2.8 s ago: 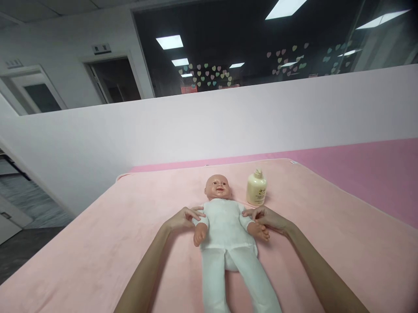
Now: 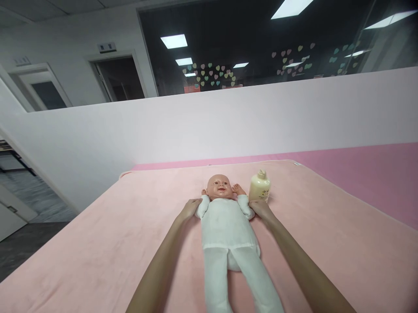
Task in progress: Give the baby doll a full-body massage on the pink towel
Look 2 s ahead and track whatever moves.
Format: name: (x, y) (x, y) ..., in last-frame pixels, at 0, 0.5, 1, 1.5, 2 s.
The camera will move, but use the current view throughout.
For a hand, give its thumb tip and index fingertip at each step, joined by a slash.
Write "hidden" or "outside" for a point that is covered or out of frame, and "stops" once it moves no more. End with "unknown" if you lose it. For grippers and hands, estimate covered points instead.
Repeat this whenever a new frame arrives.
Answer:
left hand: (203, 200)/(206, 206) (203, 199)/(207, 204) (204, 199)/(206, 206) (204, 199)/(205, 208) (200, 220)/(204, 212)
right hand: (249, 205)/(253, 209) (247, 207)/(245, 211) (240, 203)/(247, 212) (240, 200)/(246, 210) (246, 211)/(244, 213)

